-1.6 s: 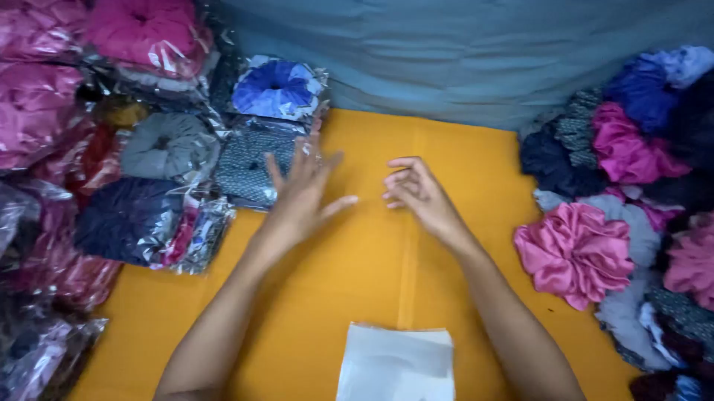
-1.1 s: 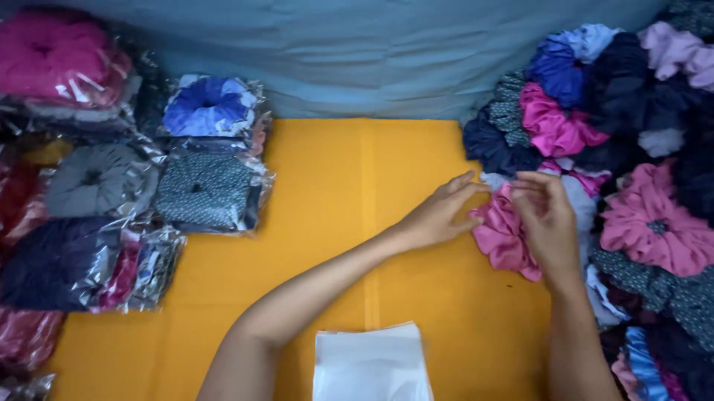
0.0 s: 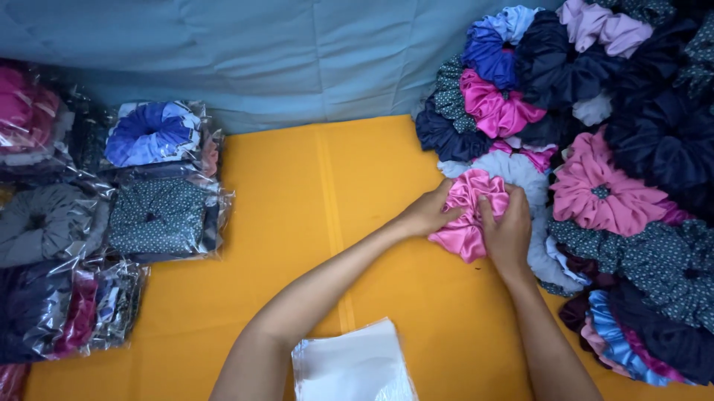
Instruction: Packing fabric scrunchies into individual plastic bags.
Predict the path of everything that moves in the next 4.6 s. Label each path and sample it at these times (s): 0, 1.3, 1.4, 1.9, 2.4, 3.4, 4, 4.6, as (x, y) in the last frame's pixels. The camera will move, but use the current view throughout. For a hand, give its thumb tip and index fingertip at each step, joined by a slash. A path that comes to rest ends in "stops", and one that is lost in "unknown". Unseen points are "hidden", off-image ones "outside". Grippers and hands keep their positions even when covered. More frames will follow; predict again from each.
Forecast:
pink satin scrunchie: (472, 213) (295, 233) (295, 233) (299, 231) (300, 220) (308, 213) stops
left hand: (466, 213)/(461, 183) (282, 229)/(273, 218) (282, 229)/(272, 217) (277, 230)/(269, 224) (267, 225)/(260, 219) (280, 250)/(279, 244) (283, 253)/(284, 241) (284, 255)/(286, 242)
right hand: (482, 199)/(500, 188) (295, 205)/(303, 190) (293, 205)/(301, 191) (306, 203)/(305, 182) (303, 257)/(298, 248) (338, 241)/(335, 237) (337, 241)/(327, 239) (317, 257)/(306, 242)

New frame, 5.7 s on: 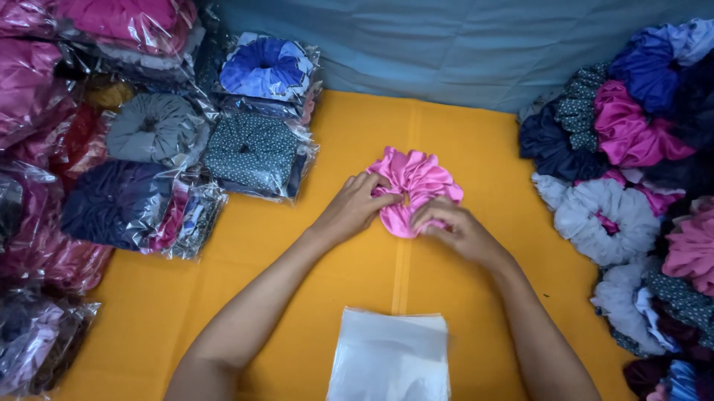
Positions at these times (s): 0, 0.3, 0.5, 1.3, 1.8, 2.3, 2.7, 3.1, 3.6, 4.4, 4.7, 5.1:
pink satin scrunchie: (411, 190) (413, 196) (413, 196) (414, 199) (414, 197) (417, 199) (430, 222) (427, 224) (415, 229) (410, 229) (416, 236) (410, 239)
left hand: (382, 207)/(398, 198) (379, 207)/(391, 199) (382, 215)/(386, 211) (381, 219)/(388, 208) (396, 219)/(399, 206) (398, 217)/(390, 215) (411, 228)/(416, 207) (400, 209)/(405, 203) (392, 211)/(402, 203) (390, 247)/(398, 232) (397, 248)/(400, 237) (390, 207)/(393, 207)
right hand: (420, 227)/(417, 225) (426, 240)/(427, 237) (418, 244)/(423, 223) (435, 235)/(424, 217) (437, 218)/(436, 208) (442, 210)/(440, 201) (463, 193)/(460, 187) (464, 194)/(460, 188) (427, 218)/(429, 207) (415, 235)/(432, 226) (421, 224)/(421, 218) (425, 224)/(425, 216)

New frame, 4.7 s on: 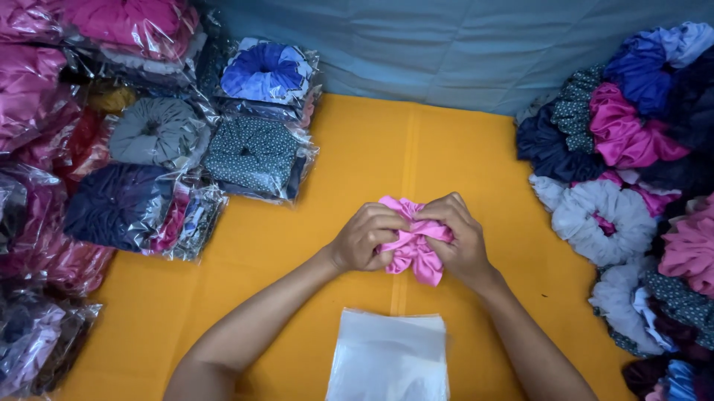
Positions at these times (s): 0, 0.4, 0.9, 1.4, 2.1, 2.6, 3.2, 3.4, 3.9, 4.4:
pink satin scrunchie: (414, 237) (408, 240) (411, 239) (415, 228) (405, 214) (398, 203) (411, 201) stops
left hand: (394, 249)/(398, 239) (388, 209)/(390, 209) (408, 216)/(404, 207) (406, 214)/(397, 211) (415, 247)/(412, 212) (394, 219)/(387, 222) (386, 229)/(400, 222) (408, 238)/(396, 224) (398, 222)/(406, 209) (395, 215)/(394, 210)
right hand: (418, 226)/(418, 220) (423, 225)/(423, 218) (422, 222)/(426, 218) (429, 220)/(433, 211) (426, 228)/(447, 232) (411, 248)/(411, 207) (446, 234)/(430, 206) (421, 254)/(424, 203) (414, 231)/(415, 214) (403, 237)/(411, 226)

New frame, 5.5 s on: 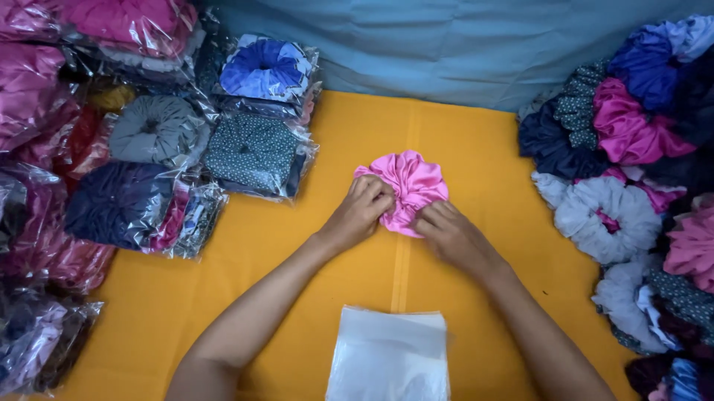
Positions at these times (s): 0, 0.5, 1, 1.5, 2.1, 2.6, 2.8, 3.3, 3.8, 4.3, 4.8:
pink satin scrunchie: (405, 192) (410, 193) (412, 195) (408, 190) (406, 199) (415, 200) (421, 197) (424, 203) (421, 202) (424, 210) (428, 208)
left hand: (388, 206)/(390, 208) (392, 215)/(400, 216) (382, 214)/(391, 210) (399, 214)/(394, 207) (396, 219)/(390, 221) (396, 228)/(389, 226) (397, 227)/(403, 214) (393, 219)/(403, 214) (396, 221)/(391, 218) (407, 226)/(399, 229) (380, 190)/(374, 182)
right hand: (427, 232)/(420, 233) (402, 250)/(424, 228) (440, 234)/(432, 237) (423, 229)/(434, 227) (413, 242)/(404, 217) (425, 236)/(425, 202) (401, 238)/(405, 220) (412, 241)/(396, 242) (405, 250)/(402, 244) (430, 219)/(429, 190) (452, 205)/(457, 190)

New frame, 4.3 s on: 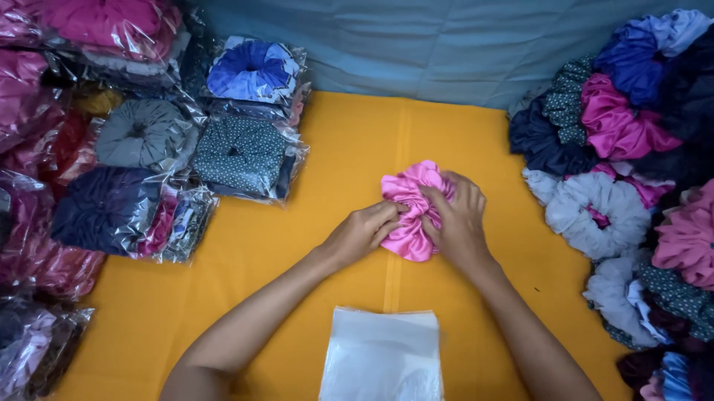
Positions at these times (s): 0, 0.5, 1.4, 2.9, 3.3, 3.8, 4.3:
pink satin scrunchie: (417, 209) (421, 207) (426, 198) (414, 198) stops
left hand: (400, 226)/(392, 228) (373, 190)/(367, 182) (387, 196)/(386, 194) (379, 193)/(375, 176) (387, 201)/(386, 202) (403, 229)/(409, 200) (397, 219)/(400, 203)
right hand: (424, 218)/(422, 189) (446, 203)/(450, 189) (414, 218)/(419, 204) (427, 235)/(423, 224) (426, 235)/(417, 222) (427, 234)/(424, 224) (427, 233)/(424, 225)

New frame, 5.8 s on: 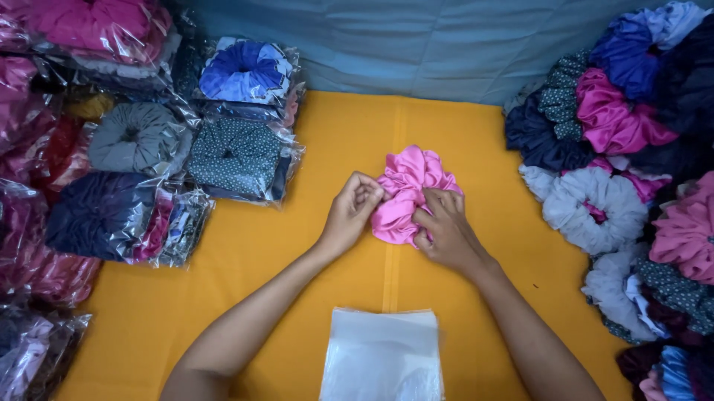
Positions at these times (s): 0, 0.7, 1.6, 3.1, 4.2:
left hand: (380, 191)/(380, 186) (341, 170)/(342, 171) (393, 208)/(394, 195) (391, 209)/(387, 202) (368, 197)/(380, 198)
right hand: (423, 233)/(421, 224) (423, 234)/(421, 225) (416, 237)/(402, 222) (417, 237)/(399, 221) (413, 227)/(423, 226)

